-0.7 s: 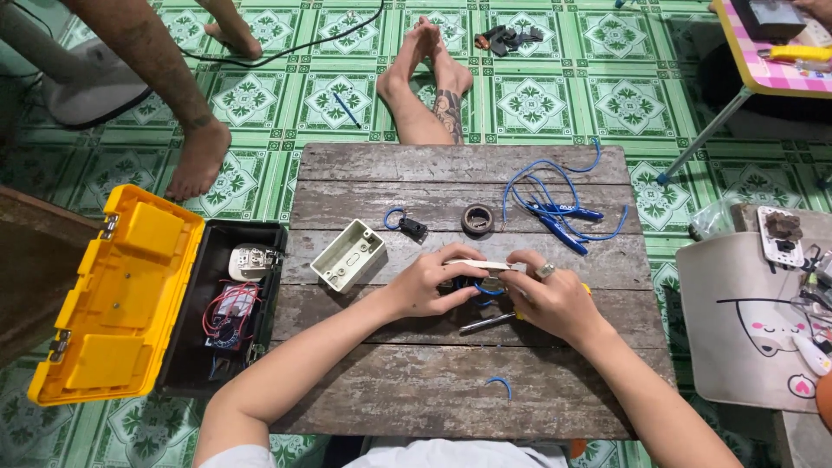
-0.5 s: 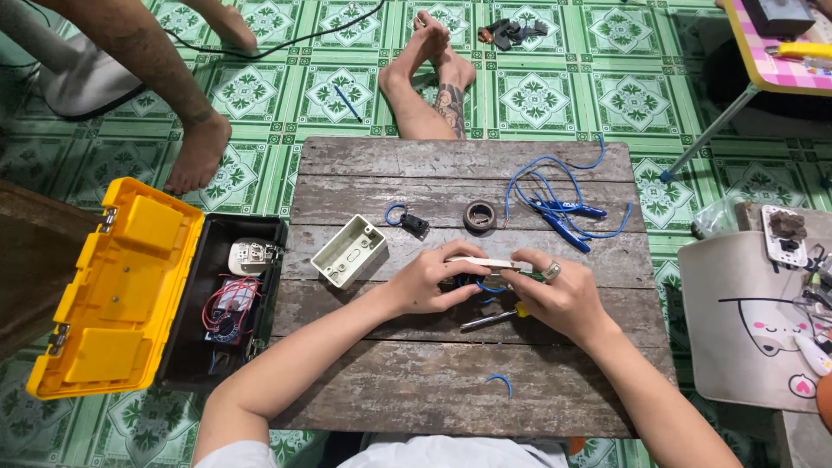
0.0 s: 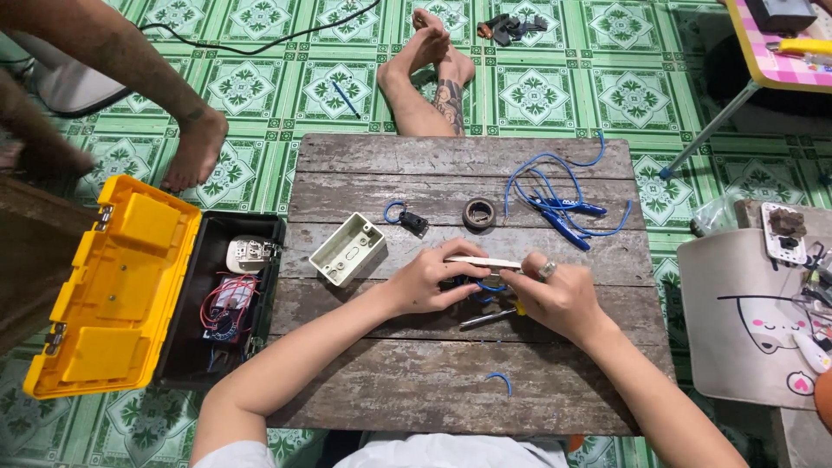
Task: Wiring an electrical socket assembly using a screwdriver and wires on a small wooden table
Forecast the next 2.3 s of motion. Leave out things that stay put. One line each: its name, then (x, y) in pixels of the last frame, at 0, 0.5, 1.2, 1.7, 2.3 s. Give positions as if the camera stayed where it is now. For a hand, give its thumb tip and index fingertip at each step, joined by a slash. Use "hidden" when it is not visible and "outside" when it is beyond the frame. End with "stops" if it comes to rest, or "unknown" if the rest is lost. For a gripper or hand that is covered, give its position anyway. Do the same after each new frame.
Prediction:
thin white socket cover plate: (485, 261) (485, 263) (478, 246) (485, 254) (492, 248)
left hand: (478, 285)/(484, 275) (478, 288)/(483, 275) (472, 275)/(470, 245) (470, 278)/(472, 260) (469, 261)/(472, 253)
right hand: (517, 274)/(507, 278) (510, 275)/(509, 276) (518, 269)/(510, 273) (519, 271)/(510, 274) (523, 261)/(519, 257)

